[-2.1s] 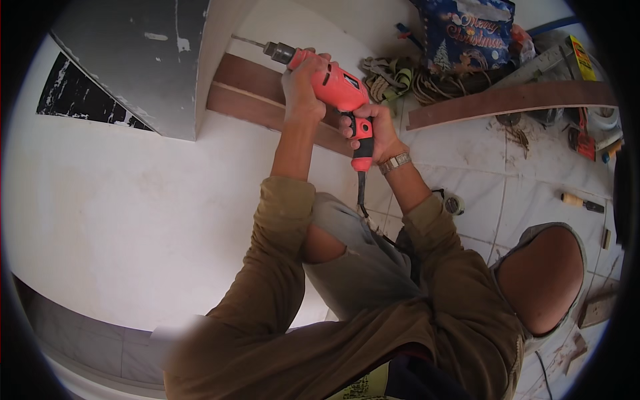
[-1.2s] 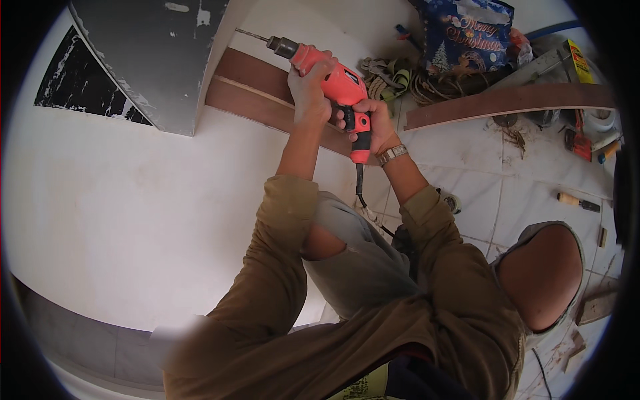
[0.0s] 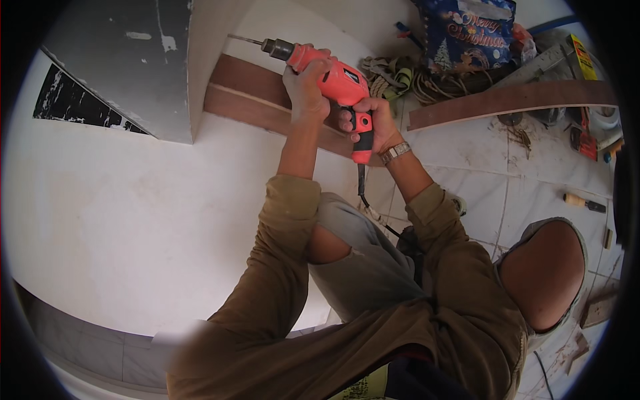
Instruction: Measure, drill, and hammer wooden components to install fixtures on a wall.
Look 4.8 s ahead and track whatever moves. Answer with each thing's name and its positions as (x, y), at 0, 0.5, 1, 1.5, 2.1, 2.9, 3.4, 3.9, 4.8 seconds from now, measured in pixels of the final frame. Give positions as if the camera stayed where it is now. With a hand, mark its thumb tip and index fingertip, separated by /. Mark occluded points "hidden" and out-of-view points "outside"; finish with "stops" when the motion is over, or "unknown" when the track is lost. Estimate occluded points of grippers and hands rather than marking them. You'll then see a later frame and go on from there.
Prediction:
red corded electric drill: (339, 82) (338, 82) (339, 82) (339, 80) (338, 79) (337, 77) (343, 83) (426, 95) (488, 48)
left hand: (325, 62)/(311, 46) (324, 63)/(310, 46) (325, 61)/(311, 46) (324, 58)/(312, 44) (322, 58)/(309, 43) (318, 56)/(304, 42) (330, 63)/(317, 49) (417, 66)/(419, 52) (492, 15)/outside
right hand: (358, 105)/(343, 103) (357, 107)/(343, 105) (357, 107)/(343, 104) (358, 104)/(342, 102) (356, 103)/(342, 102) (355, 100)/(332, 98) (363, 106)/(343, 103) (430, 124)/(417, 110) (491, 103)/(465, 69)

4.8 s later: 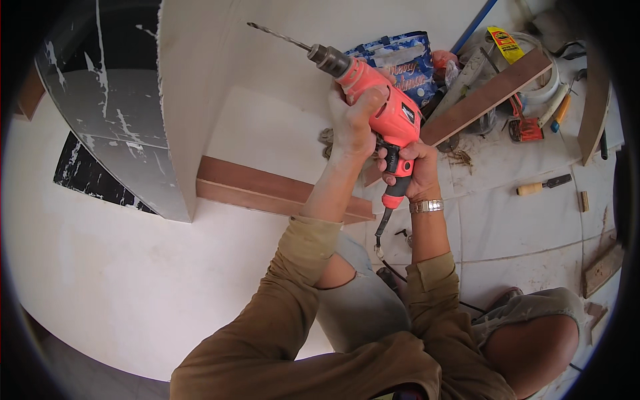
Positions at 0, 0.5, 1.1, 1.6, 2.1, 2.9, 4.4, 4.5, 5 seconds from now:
red corded electric drill: (390, 112) (388, 108) (383, 115) (384, 104) (379, 106) (377, 103) (370, 106) stops
left hand: (380, 90)/(365, 64) (377, 85)/(361, 56) (380, 93)/(359, 64) (377, 85)/(359, 57) (374, 82)/(356, 60) (364, 80)/(349, 52) (354, 83)/(343, 52) stops
right hand: (406, 151)/(382, 132) (404, 149)/(382, 128) (399, 150)/(375, 136) (401, 142)/(373, 126) (400, 142)/(376, 127) (396, 143)/(372, 127) (384, 149)/(362, 132) stops

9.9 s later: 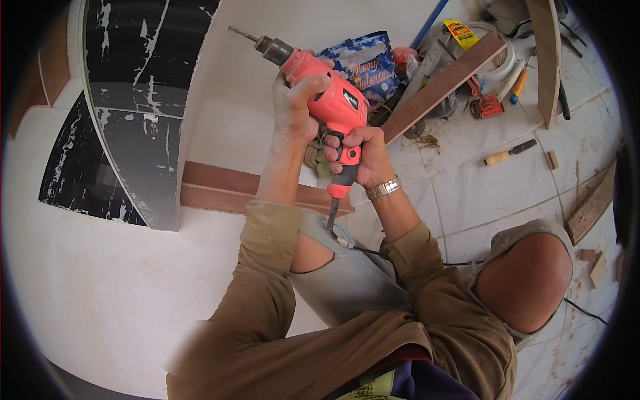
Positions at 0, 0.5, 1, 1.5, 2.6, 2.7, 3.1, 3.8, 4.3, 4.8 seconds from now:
red corded electric drill: (336, 102) (332, 104) (335, 105) (344, 105) (410, 85) (421, 85) (459, 73) (484, 46) (482, 32) (470, 25)
left hand: (322, 79)/(311, 53) (321, 81)/(309, 56) (323, 80)/(311, 55) (332, 84)/(319, 58) (361, 62)/(401, 55) (371, 55)/(409, 52) (464, 46)/(442, 30) (483, 13)/outside outside outside
right hand: (352, 139)/(329, 124) (349, 142)/(327, 128) (354, 143)/(326, 127) (362, 143)/(335, 128) (403, 109)/(421, 90) (417, 110)/(428, 96) (465, 106)/(445, 98) (500, 78)/(473, 66) (496, 70)/(465, 55) (485, 60)/(457, 49)

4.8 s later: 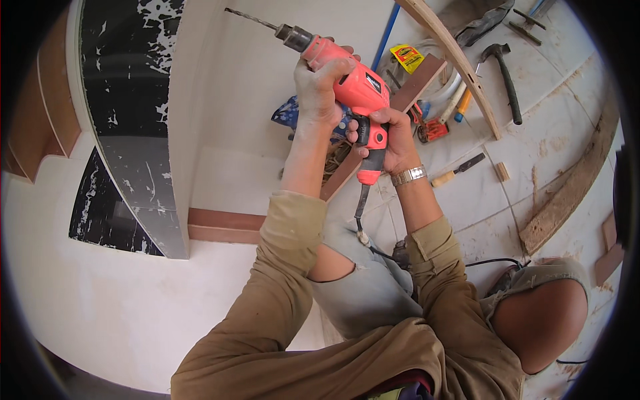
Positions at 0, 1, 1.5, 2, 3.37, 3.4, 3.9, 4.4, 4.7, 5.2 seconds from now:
red corded electric drill: (358, 86) (362, 71) (357, 73) (356, 72) (354, 72) (354, 72) (354, 70) (353, 69) stops
left hand: (347, 62)/(329, 42) (351, 53)/(333, 40) (346, 54)/(328, 40) (344, 54)/(328, 41) (343, 49)/(324, 36) (342, 49)/(324, 36) (341, 46)/(322, 34) (339, 46)/(320, 33) (338, 44)/(319, 32) (333, 40)/(317, 28)
right hand: (377, 113)/(351, 111) (378, 96)/(357, 96) (376, 98)/(354, 98) (374, 98)/(351, 98) (372, 95)/(351, 95) (372, 95)/(350, 95) (371, 93)/(350, 92) (369, 92)/(347, 91) (369, 91)/(347, 91) (369, 87)/(345, 88)

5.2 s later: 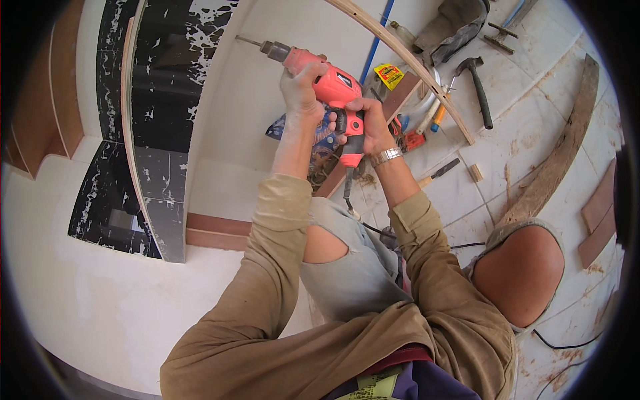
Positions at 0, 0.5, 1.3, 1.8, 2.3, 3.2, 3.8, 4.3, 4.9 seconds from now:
red corded electric drill: (334, 85) (331, 85) (358, 131) (460, 154) (596, 164) (513, 179) stops
small red hardware packet: (411, 141) (411, 141) (411, 141) (411, 141) (411, 141) (411, 141) (420, 148) (401, 169) (401, 168)
left hand: (322, 65)/(309, 54) (326, 70)/(314, 58) (324, 100)/(350, 102) (372, 231)/(416, 235) (364, 237)/(384, 245) (383, 170)/(387, 160) (424, 158)/(419, 136) (403, 172)/(402, 154) (404, 185)/(400, 170)
right hand: (351, 103)/(331, 105) (353, 107)/(331, 108) (359, 114)/(352, 129) (470, 189)/(476, 187) (600, 149)/(615, 170) (444, 223)/(447, 212) (398, 270)/(402, 266) (420, 167)/(419, 154) (419, 171)/(416, 155)

